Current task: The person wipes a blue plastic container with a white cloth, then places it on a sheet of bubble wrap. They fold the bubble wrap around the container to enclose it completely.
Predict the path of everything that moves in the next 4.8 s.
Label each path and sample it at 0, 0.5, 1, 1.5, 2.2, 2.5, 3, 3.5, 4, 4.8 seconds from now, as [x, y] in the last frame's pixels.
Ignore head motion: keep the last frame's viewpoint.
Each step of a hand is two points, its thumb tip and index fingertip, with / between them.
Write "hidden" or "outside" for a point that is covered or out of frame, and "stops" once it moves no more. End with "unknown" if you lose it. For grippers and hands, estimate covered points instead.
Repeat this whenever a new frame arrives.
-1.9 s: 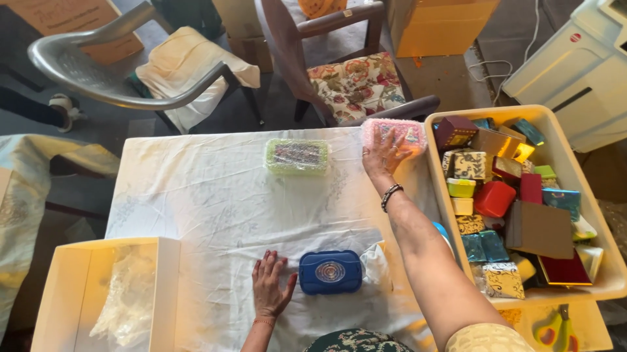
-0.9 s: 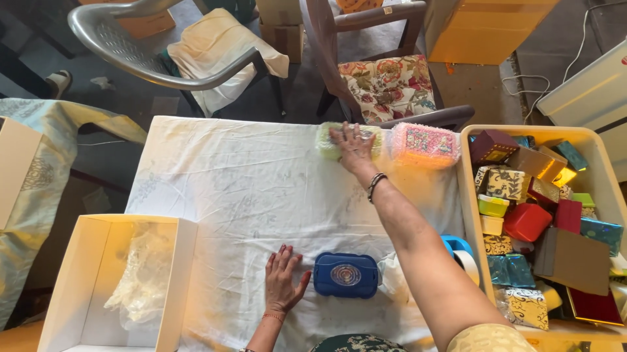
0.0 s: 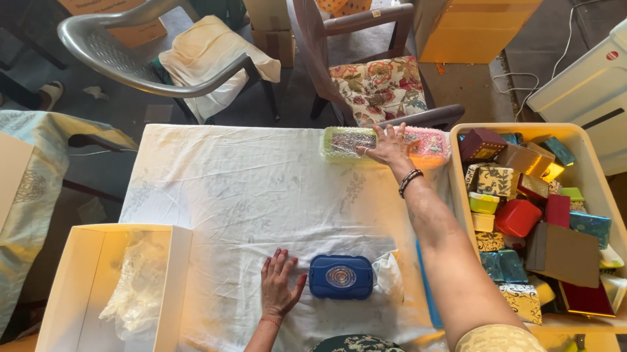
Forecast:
blue plastic container: [341, 277] [341, 277] [341, 277] [341, 277] [351, 273] [331, 281] [339, 282] [331, 285] [344, 286] [372, 304]
white cloth: [387, 274] [387, 274] [388, 273] [390, 273] [306, 277] [334, 261] [328, 272] [337, 280] [400, 306] [443, 337]
left hand: [304, 274]/[295, 260] [304, 273]/[294, 259] [305, 269]/[294, 256] [306, 270]/[295, 257] [332, 273]/[332, 245] [335, 299]/[322, 244] [331, 294]/[322, 242] [334, 296]/[322, 243] [335, 287]/[321, 236] [340, 293]/[324, 239]
right hand: [356, 152]/[375, 125] [341, 160]/[352, 132] [350, 241]/[350, 220] [379, 273]/[381, 251] [316, 275]/[316, 253] [344, 256]/[347, 238] [323, 280]/[320, 259] [341, 280]/[348, 257] [403, 287]/[408, 281] [523, 326]/[522, 317]

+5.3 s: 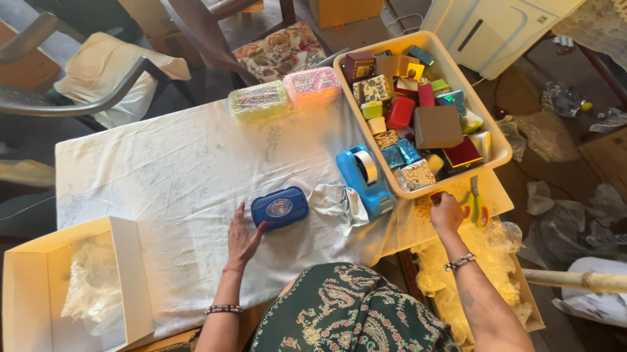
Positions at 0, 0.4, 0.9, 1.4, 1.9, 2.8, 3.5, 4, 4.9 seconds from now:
bubble wrap sheet: hidden hidden hidden hidden hidden [438, 252] [430, 242] [404, 241] [373, 223]
left hand: [267, 223]/[241, 202] [266, 228]/[250, 212] [258, 227]/[245, 210] [247, 219]/[237, 205] [235, 214]/[224, 202] [323, 218]/[318, 196] [386, 282]/[410, 247] [384, 256]/[392, 249] [352, 230]/[363, 225]
right hand: [438, 203]/[439, 199] [359, 192]/[357, 187] [394, 206]/[389, 203] [443, 257]/[464, 262] [483, 244]/[491, 249] [457, 247]/[455, 237] [389, 269]/[389, 262] [391, 278]/[398, 276] [420, 267]/[430, 270]

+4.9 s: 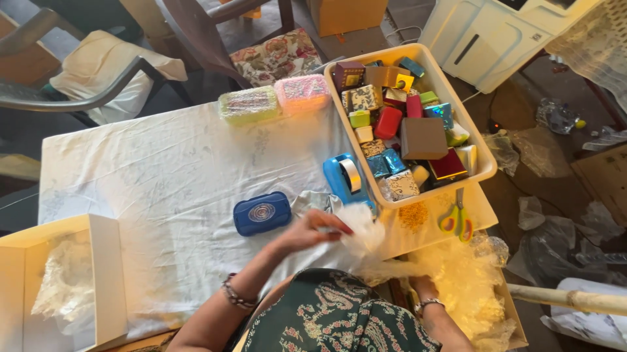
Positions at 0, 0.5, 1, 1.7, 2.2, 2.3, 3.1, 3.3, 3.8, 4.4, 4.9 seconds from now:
bubble wrap sheet: [361, 231] [283, 167] [256, 174] [214, 186] [219, 188] [235, 191] [214, 211] [210, 213] [208, 198] [213, 203] [221, 205]
left hand: [339, 237]/[350, 232] [239, 195]/[236, 187] [215, 201]/[212, 194] [173, 221]/[176, 212] [168, 215]/[174, 211] [178, 212]/[186, 213] [189, 237]/[180, 211] [203, 236]/[197, 212] [182, 204]/[179, 199] [176, 201]/[179, 201] [218, 209]/[200, 198]
right hand: [409, 276]/[419, 279] [403, 280]/[421, 287] [394, 274]/[402, 255] [393, 270]/[398, 259] [388, 234]/[395, 238] [330, 219]/[331, 206] [229, 222]/[222, 214] [224, 227]/[217, 222] [257, 217]/[250, 219] [266, 201]/[253, 199] [234, 197]/[232, 193]

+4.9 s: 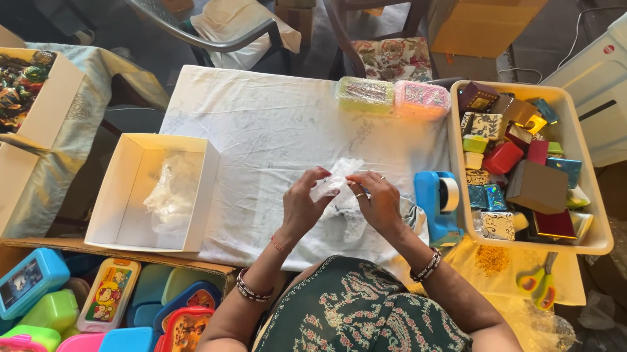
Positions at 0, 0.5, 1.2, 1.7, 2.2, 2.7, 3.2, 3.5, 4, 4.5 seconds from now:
blue plastic container: [343, 203] [343, 203] [343, 203] [342, 192] [388, 170] [396, 170] stops
bubble wrap sheet: [338, 186] [343, 194] [317, 178] [263, 157] [298, 162] [316, 176] [346, 164] [352, 175] [356, 181] [343, 184]
left hand: [336, 188]/[325, 172] [314, 184]/[314, 179] [255, 161]/[263, 163] [261, 159]/[272, 166] [260, 162]/[269, 165] [261, 163]/[269, 165] [333, 196]/[332, 175] [338, 206]/[335, 190] [319, 186]/[316, 181] [324, 185]/[321, 182]
right hand: [351, 183]/[350, 178] [383, 167]/[378, 166] [401, 165]/[397, 160] [341, 210]/[321, 193] [365, 182]/[379, 160] [345, 188]/[340, 185] [369, 174]/[364, 169] [377, 171]/[373, 170] [395, 170]/[404, 160] [357, 192]/[360, 188]

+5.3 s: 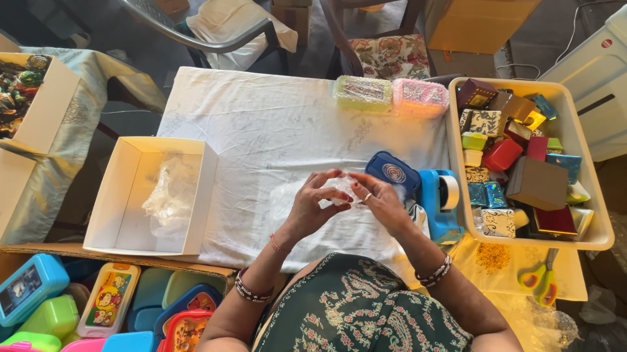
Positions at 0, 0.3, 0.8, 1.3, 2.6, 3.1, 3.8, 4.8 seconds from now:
bubble wrap sheet: [335, 196] [358, 207] [344, 215] [344, 200] [341, 214] [340, 212] [331, 212] [345, 209]
left hand: [347, 207]/[347, 197] [337, 195]/[337, 186] [339, 185]/[327, 182] [322, 174]/[321, 174] [340, 194]/[336, 192] [333, 181]/[335, 190] [342, 181]/[326, 201] [346, 194]/[328, 209]
right hand: [358, 184]/[351, 175] [371, 179]/[368, 182] [348, 200]/[352, 188] [373, 189]/[372, 182] [355, 193]/[357, 190] [360, 189]/[359, 186] [342, 193]/[352, 185] [369, 176]/[367, 176]

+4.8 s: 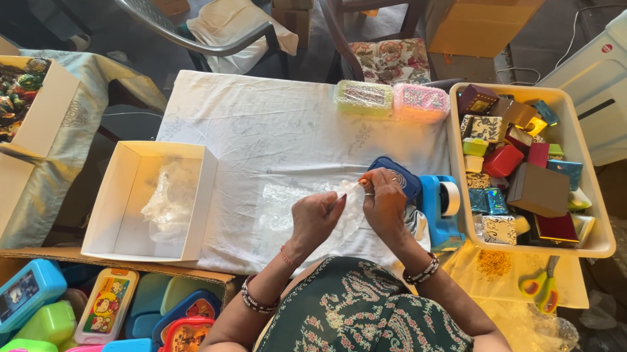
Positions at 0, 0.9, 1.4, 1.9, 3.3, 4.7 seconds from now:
bubble wrap sheet: [345, 213] [340, 212] [344, 207] [335, 208] [334, 199] [300, 205]
left hand: [346, 198]/[327, 213] [342, 200]/[324, 200] [328, 192]/[330, 200] [328, 180]/[327, 184] [286, 160]/[309, 164] [344, 226]/[344, 219]
right hand: [368, 180]/[366, 180] [358, 194]/[356, 188] [357, 192]/[358, 187] [355, 199]/[345, 192] [376, 203]/[367, 191] [338, 224]/[334, 217]

